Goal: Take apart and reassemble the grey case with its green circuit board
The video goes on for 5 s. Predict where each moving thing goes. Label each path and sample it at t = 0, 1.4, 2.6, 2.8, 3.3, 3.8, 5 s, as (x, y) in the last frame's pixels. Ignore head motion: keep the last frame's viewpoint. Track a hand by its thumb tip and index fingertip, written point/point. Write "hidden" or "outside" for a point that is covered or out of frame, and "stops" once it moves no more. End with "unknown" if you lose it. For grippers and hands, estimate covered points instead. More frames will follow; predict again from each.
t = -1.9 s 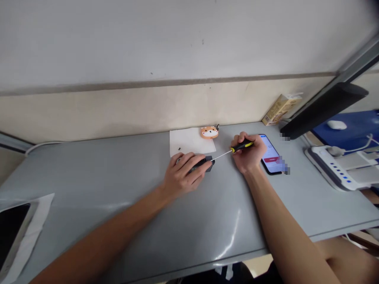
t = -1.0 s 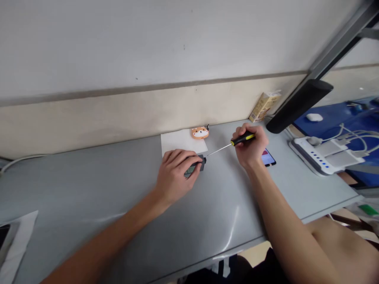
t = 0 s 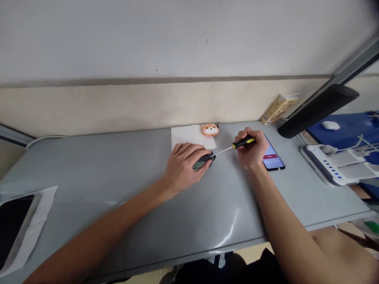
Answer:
black and yellow screwdriver: (240, 144) (240, 143) (206, 141) (204, 144) (208, 141) (213, 141) (217, 140)
left hand: (209, 159)/(210, 155) (208, 160)/(209, 155) (209, 169)/(216, 165) (208, 170)/(217, 166) (191, 168)/(193, 163) (194, 174)/(194, 156) (176, 154)/(182, 153)
right hand: (250, 131)/(248, 139) (251, 131)/(248, 139) (215, 135)/(208, 140) (212, 138)/(206, 142) (218, 135)/(210, 139) (223, 132)/(214, 138) (230, 129)/(219, 137)

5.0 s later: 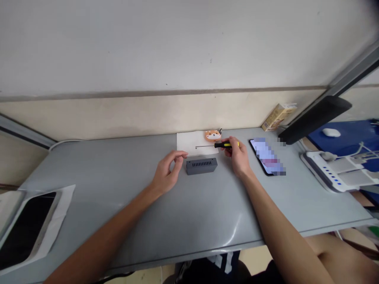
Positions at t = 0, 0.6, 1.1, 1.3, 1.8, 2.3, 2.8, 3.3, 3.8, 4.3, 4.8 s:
black and yellow screwdriver: (220, 145) (216, 152) (216, 151) (218, 150) (218, 146) (234, 149) (232, 150) (233, 150) (235, 149) (234, 150) (238, 147)
left hand: (183, 157)/(187, 157) (188, 170)/(189, 158) (192, 171)/(191, 162) (191, 170)/(191, 165) (188, 169)/(189, 161) (202, 168)/(207, 161) (201, 169)/(208, 161) (202, 169)/(210, 159) (201, 169)/(210, 160) (202, 168)/(210, 157) (204, 168)/(213, 159)
right hand: (231, 135)/(221, 142) (226, 138)/(220, 147) (227, 138)/(220, 146) (229, 137)/(222, 145) (229, 137)/(219, 143) (242, 138)/(239, 144) (240, 139)/(238, 144) (241, 139)/(239, 144) (243, 139)/(241, 143) (243, 140)/(241, 144) (247, 137)/(243, 143)

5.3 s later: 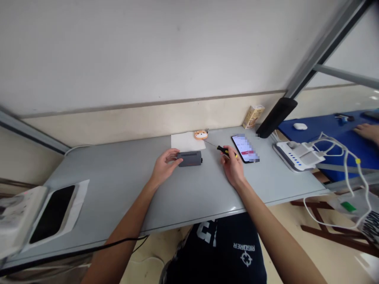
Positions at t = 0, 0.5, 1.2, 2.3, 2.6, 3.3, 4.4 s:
black and yellow screwdriver: (223, 150) (223, 176) (217, 175) (204, 174) (204, 174) (213, 169) (204, 147)
grey case with green circuit board: (189, 159) (191, 163) (191, 162) (191, 162) (191, 162) (190, 162) (181, 168)
left hand: (182, 158)/(180, 152) (181, 155)/(184, 155) (183, 161)/(186, 155) (176, 176)/(183, 165) (177, 177)/(185, 167) (179, 149)/(179, 151) (180, 154)/(185, 153)
right hand: (230, 147)/(225, 148) (227, 175)/(223, 177) (218, 174)/(213, 176) (207, 173)/(203, 175) (208, 172)/(204, 175) (221, 165)/(215, 168) (204, 137)/(202, 146)

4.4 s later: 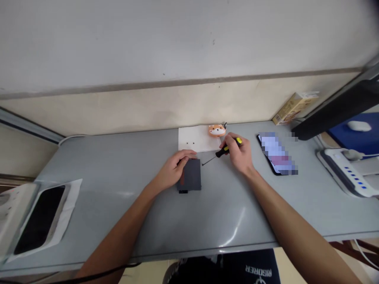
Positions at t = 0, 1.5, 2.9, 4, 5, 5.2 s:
black and yellow screwdriver: (223, 151) (225, 150) (259, 147) (214, 167) (230, 154) (229, 155)
grey case with green circuit board: (189, 175) (201, 186) (201, 186) (199, 171) stops
left hand: (189, 157)/(196, 155) (198, 167)/(198, 162) (192, 169)/(196, 162) (202, 188)/(204, 159) (197, 180)/(202, 161) (201, 179)/(205, 164)
right hand: (225, 137)/(221, 149) (231, 137)/(225, 147) (266, 129)/(259, 143) (210, 160)/(212, 171) (227, 145)/(225, 158) (225, 146)/(224, 159)

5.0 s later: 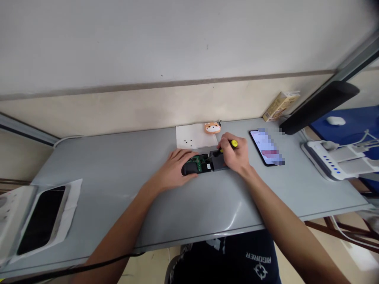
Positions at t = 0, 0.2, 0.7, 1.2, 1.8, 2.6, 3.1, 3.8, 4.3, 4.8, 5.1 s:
black and yellow screwdriver: (225, 148) (224, 149) (223, 149) (222, 148) (223, 149) (218, 142) (217, 140) (216, 139) (217, 138) (217, 140) (219, 138)
left hand: (196, 174)/(200, 156) (199, 173)/(202, 159) (200, 172)/(204, 165) stops
right hand: (222, 140)/(221, 151) (220, 140)/(220, 152) (220, 141)/(221, 152) (220, 139)/(222, 147) (220, 140)/(224, 148) (228, 125)/(221, 134) (230, 121)/(221, 131) (228, 122)/(217, 132) (227, 121)/(219, 132) (226, 123)/(221, 132) (228, 122)/(220, 131)

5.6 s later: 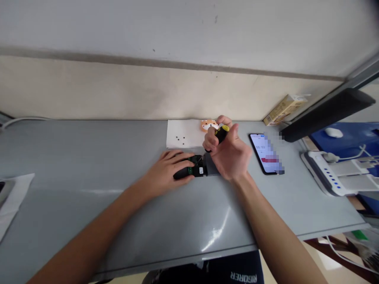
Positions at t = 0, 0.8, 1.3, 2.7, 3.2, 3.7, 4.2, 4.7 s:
right hand: (233, 118)/(220, 129) (238, 118)/(216, 140) (238, 119)/(214, 139) (233, 118)/(225, 130) (233, 118)/(221, 129) stops

